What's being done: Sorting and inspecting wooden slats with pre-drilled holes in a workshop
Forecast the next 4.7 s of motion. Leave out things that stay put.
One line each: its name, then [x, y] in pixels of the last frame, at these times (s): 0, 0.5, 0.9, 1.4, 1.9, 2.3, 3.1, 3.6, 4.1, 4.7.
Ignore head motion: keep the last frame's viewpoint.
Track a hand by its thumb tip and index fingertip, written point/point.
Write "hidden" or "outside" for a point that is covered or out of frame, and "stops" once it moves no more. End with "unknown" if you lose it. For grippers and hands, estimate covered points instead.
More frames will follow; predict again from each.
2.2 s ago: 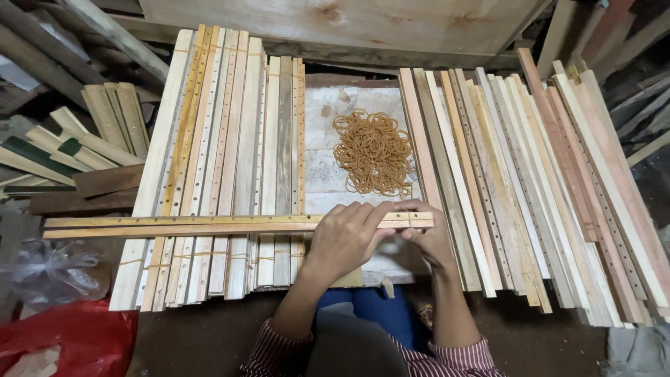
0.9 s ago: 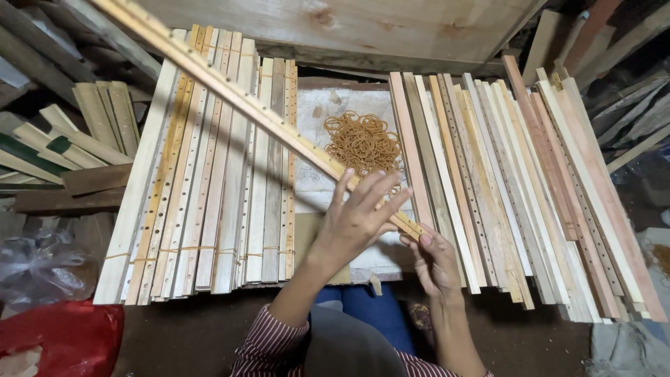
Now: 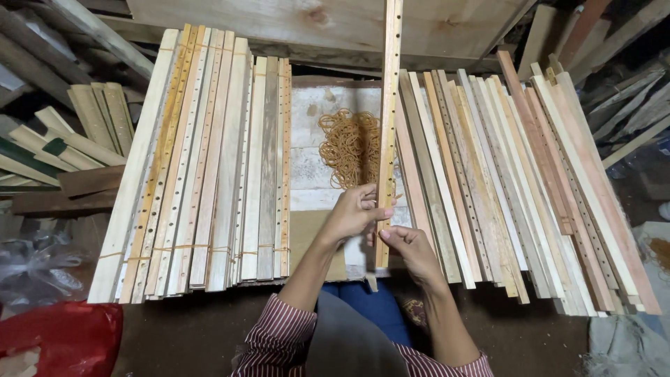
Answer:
pair of yellow-orange drilled slats: [389, 124] [404, 126] [426, 133] [449, 197] [222, 203] [213, 211] [227, 209] [223, 206] [225, 209] [234, 210]
rubber band: [383, 239] [378, 256] [374, 275] [298, 248] [55, 220] [59, 214] [68, 206] [65, 207] [64, 210] [73, 209]
rubber band: hidden hidden hidden hidden hidden hidden [370, 158] [391, 168] [414, 205] [381, 233]
left hand: [394, 218]/[391, 195] [392, 231]/[392, 203] [389, 258]/[393, 232] [358, 231]/[376, 210] [167, 220]/[166, 197] [348, 220]/[342, 193] [350, 225]/[352, 204] [354, 220]/[353, 197] [357, 219]/[355, 199] [364, 221]/[368, 199]
right hand: [375, 227]/[372, 236] [375, 245]/[385, 267] [392, 207]/[391, 189] [495, 186]/[497, 177] [408, 183]/[404, 168] [394, 203]/[395, 193] [365, 156]/[367, 155] [388, 164]/[397, 162] [423, 204]/[428, 206] [413, 247]/[391, 270]

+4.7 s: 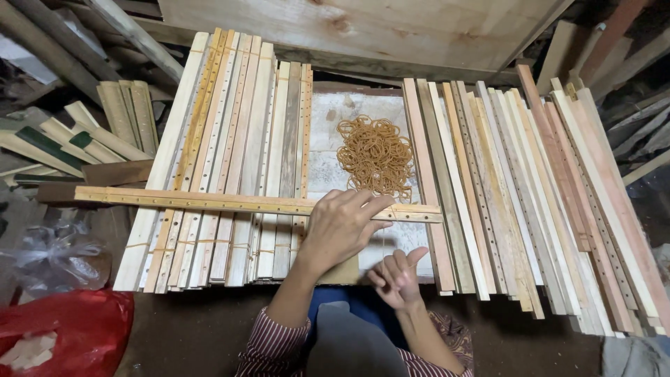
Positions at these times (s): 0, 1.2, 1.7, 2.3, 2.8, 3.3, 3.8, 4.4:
pair of yellow-orange drilled slats: [258, 204] [345, 114] [410, 122] [406, 124] [299, 148] [274, 147] [274, 150] [271, 156]
rubber band: [397, 236] [410, 224] [403, 238] [396, 248] hidden hidden hidden hidden
left hand: [384, 222]/[389, 200] [408, 200]/[391, 183] [414, 222]/[407, 200] [410, 229]/[403, 211] [316, 217]/[305, 211] [309, 236]/[280, 217] [312, 229]/[277, 208] [348, 236]/[315, 208]
right hand: [429, 251]/[406, 272] [419, 238]/[423, 226] [405, 238]/[400, 235] [393, 243]/[389, 238] [309, 239]/[318, 217] [274, 239]/[275, 214] [269, 235]/[268, 222] [328, 244]/[321, 223]

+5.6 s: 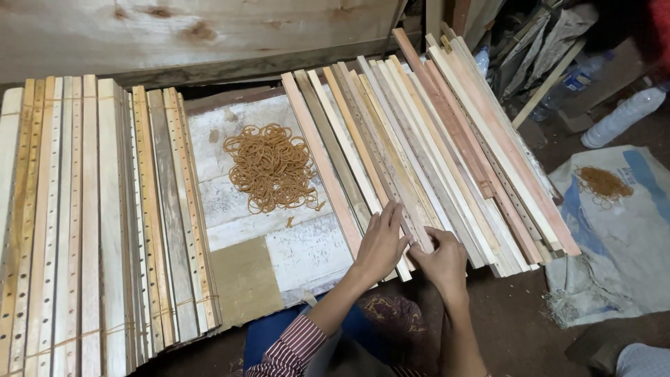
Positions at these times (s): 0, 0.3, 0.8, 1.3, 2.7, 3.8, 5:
pair of pale brown drilled slats: [385, 155] [384, 156] [389, 169] [377, 165] [173, 257] [118, 294] [122, 286]
left hand: [409, 237]/[400, 204] [405, 223]/[373, 197] [402, 229]/[384, 208] [407, 228]/[382, 207] [18, 345]/[7, 316] [255, 255]/[248, 237] [256, 251]/[244, 235]
right hand: [414, 248]/[425, 231] [416, 249]/[426, 233] [424, 241]/[425, 232] [410, 242]/[413, 233] [314, 206]/[311, 197] [287, 230]/[296, 206] [292, 177]/[293, 174]

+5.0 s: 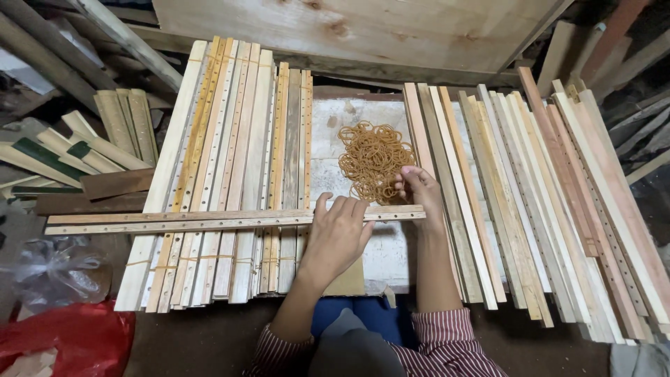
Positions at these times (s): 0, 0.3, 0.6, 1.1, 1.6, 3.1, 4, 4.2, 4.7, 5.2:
pair of pale brown drilled slats: [236, 220] [236, 217] [235, 218] [235, 216] [235, 216] [242, 229] [288, 125] [342, 121] [401, 138] [396, 143]
rubber band: [402, 181] [410, 193] [402, 192] [409, 191] [407, 199] [401, 239] [412, 229] [402, 235] [391, 255] [391, 270]
left hand: [372, 223]/[366, 206] [371, 216]/[364, 201] [370, 217]/[363, 202] [368, 216]/[363, 200] [369, 216]/[363, 200] [352, 215]/[394, 193] [379, 214]/[407, 194] [393, 214]/[361, 184] [399, 240]/[392, 214] [397, 253]/[388, 228]
right hand: [405, 170]/[405, 167] [409, 185]/[415, 189] [403, 186]/[396, 176] [420, 181]/[405, 171] [401, 185]/[398, 183] [426, 260]/[393, 295] [427, 241]/[424, 230] [413, 250]/[414, 238] [393, 256]/[392, 244] [386, 263]/[380, 267]

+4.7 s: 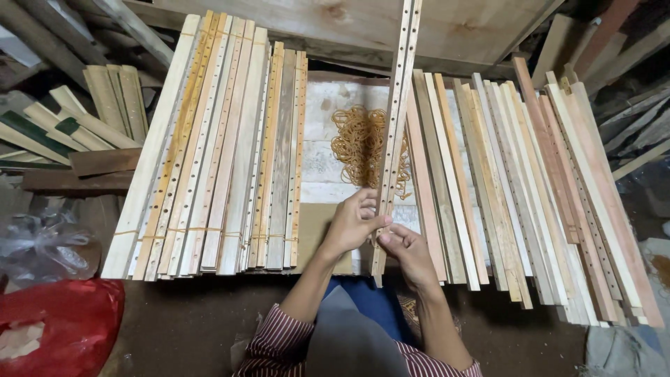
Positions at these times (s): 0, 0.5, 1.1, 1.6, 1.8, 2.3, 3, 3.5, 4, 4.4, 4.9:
pair of pale brown drilled slats: [396, 120] [390, 125] [421, 130] [444, 205] [338, 196] [229, 179] [234, 179] [228, 177] [239, 180] [250, 181] [244, 190]
rubber band: [381, 237] [381, 250] [369, 280] [267, 241] [218, 222] [72, 166] [79, 164] [75, 166] [86, 164] [97, 168] [91, 164]
rubber band: hidden hidden hidden hidden hidden hidden [381, 143] [397, 175] [402, 187] [386, 215] [396, 215]
left hand: [389, 221]/[383, 197] [386, 234]/[379, 210] [382, 259]/[381, 233] [333, 243]/[359, 210] [239, 223]/[257, 188] [341, 202]/[338, 167] [358, 202]/[361, 180] [355, 196]/[362, 174] [369, 204]/[373, 182] [376, 200]/[380, 180] [369, 224]/[378, 204]
right hand: [383, 238]/[382, 227] [376, 243]/[369, 247] [405, 220]/[390, 213] [509, 191]/[507, 173] [496, 188]/[494, 173] [395, 187]/[397, 180] [380, 141]/[382, 140] [409, 171]/[403, 164] [385, 204]/[392, 171] [412, 236]/[386, 262] [406, 219]/[408, 205]

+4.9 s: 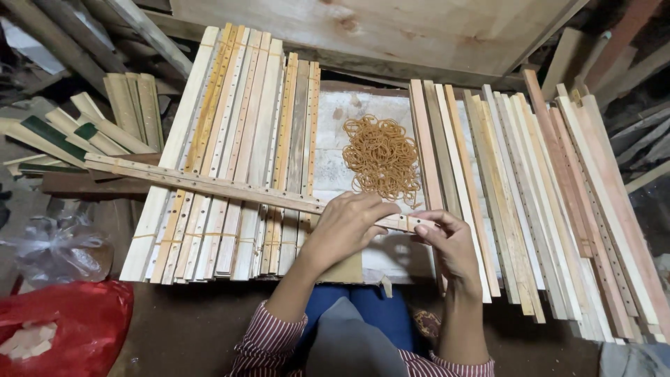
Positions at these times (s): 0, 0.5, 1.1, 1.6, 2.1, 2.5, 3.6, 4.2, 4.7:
pair of pale brown drilled slats: [260, 195] [302, 113] [402, 130] [419, 128] [355, 158] [306, 155] [297, 152] stops
rubber band: [408, 223] [425, 229] [401, 239] [388, 260] [348, 265] hidden hidden hidden hidden
left hand: [382, 231]/[392, 212] [398, 223]/[394, 186] [418, 226]/[409, 208] [408, 239]/[406, 218] [360, 238]/[344, 206] [310, 218]/[299, 196] [310, 221]/[293, 199] [454, 258]/[458, 248] [518, 281]/[530, 259]
right hand: [418, 228]/[420, 214] [437, 236]/[433, 223] [396, 237]/[399, 219] [383, 259]/[374, 263] [347, 258]/[352, 235] [300, 239]/[304, 212] [309, 233]/[305, 201] [452, 267]/[456, 248] [540, 266]/[545, 259]

